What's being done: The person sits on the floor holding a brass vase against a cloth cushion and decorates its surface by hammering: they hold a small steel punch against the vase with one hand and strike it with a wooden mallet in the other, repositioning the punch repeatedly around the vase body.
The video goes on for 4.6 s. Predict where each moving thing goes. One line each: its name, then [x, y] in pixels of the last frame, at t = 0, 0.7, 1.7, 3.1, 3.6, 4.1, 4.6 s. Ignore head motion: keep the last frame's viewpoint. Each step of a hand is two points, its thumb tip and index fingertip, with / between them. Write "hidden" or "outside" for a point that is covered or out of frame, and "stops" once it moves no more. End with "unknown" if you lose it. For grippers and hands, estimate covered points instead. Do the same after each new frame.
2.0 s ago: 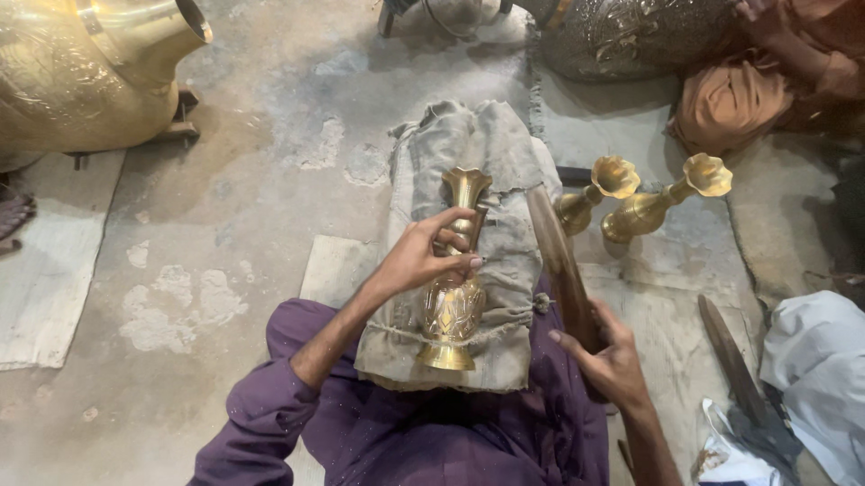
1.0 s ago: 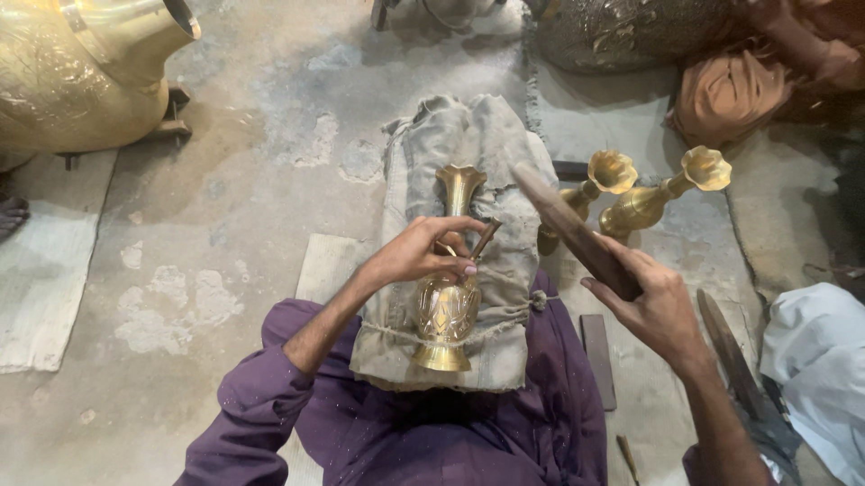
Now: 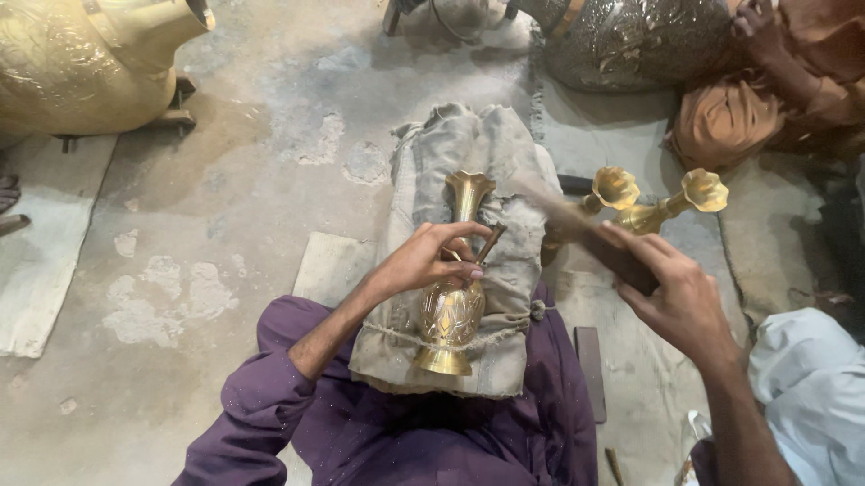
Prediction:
long wooden mallet stick: [615, 252] [609, 248] [606, 226] [613, 229] [604, 224] [595, 208] [597, 234]
left hand: [478, 272]/[490, 235] [481, 268]/[490, 229] [476, 268]/[479, 224] stops
right hand: [619, 291]/[609, 226] [620, 288]/[612, 226] [604, 254]/[608, 196] [612, 255]/[605, 199] [603, 253]/[594, 190] [602, 249]/[606, 190] [614, 272]/[596, 208]

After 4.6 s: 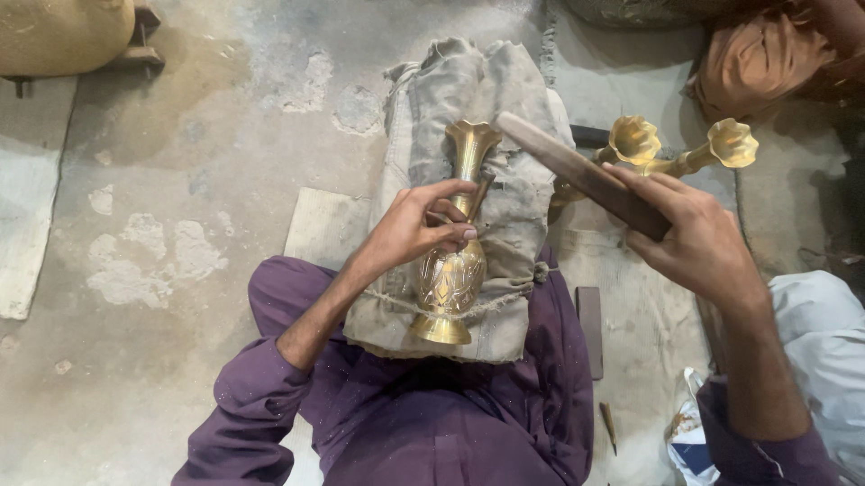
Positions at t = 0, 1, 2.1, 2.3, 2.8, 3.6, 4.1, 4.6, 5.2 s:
long wooden mallet stick: [611, 193] [623, 194] [620, 185] [616, 197] [627, 195] [620, 189] [614, 207] [613, 223] [623, 189]
right hand: [625, 234]/[612, 164] [624, 234]/[606, 165] [622, 217]/[616, 142] [624, 235]/[604, 169] [627, 237]/[622, 162] [621, 231]/[614, 165] [616, 244]/[591, 176] [632, 262]/[606, 193] [633, 226]/[614, 159]

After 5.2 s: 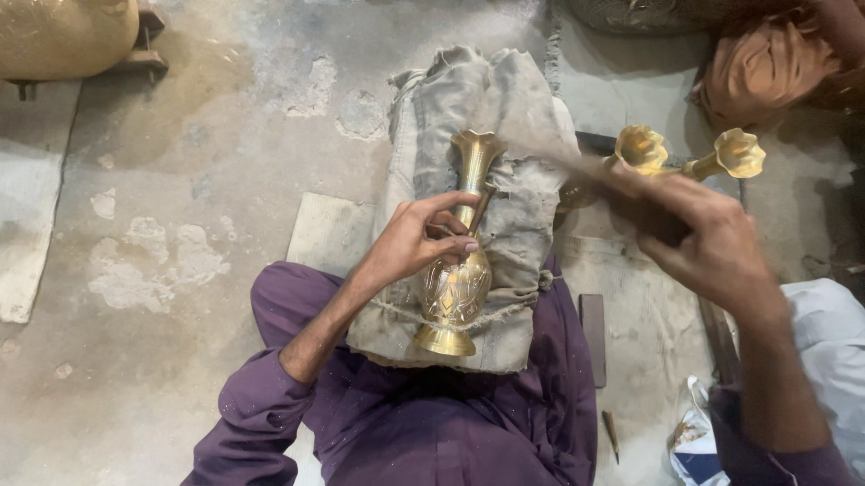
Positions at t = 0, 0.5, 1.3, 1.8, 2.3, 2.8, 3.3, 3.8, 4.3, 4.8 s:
long wooden mallet stick: [629, 200] [633, 198] [638, 202] [620, 222] [615, 226] [649, 171] [639, 196] [635, 203] [625, 207] [623, 223]
right hand: [639, 236]/[620, 170] [631, 229]/[622, 160] [641, 245]/[643, 174] [638, 264]/[616, 198] [643, 266]/[609, 200] [644, 221]/[657, 148] [633, 232]/[630, 156] [636, 240]/[628, 172] [646, 243]/[627, 186] [660, 264]/[627, 202]

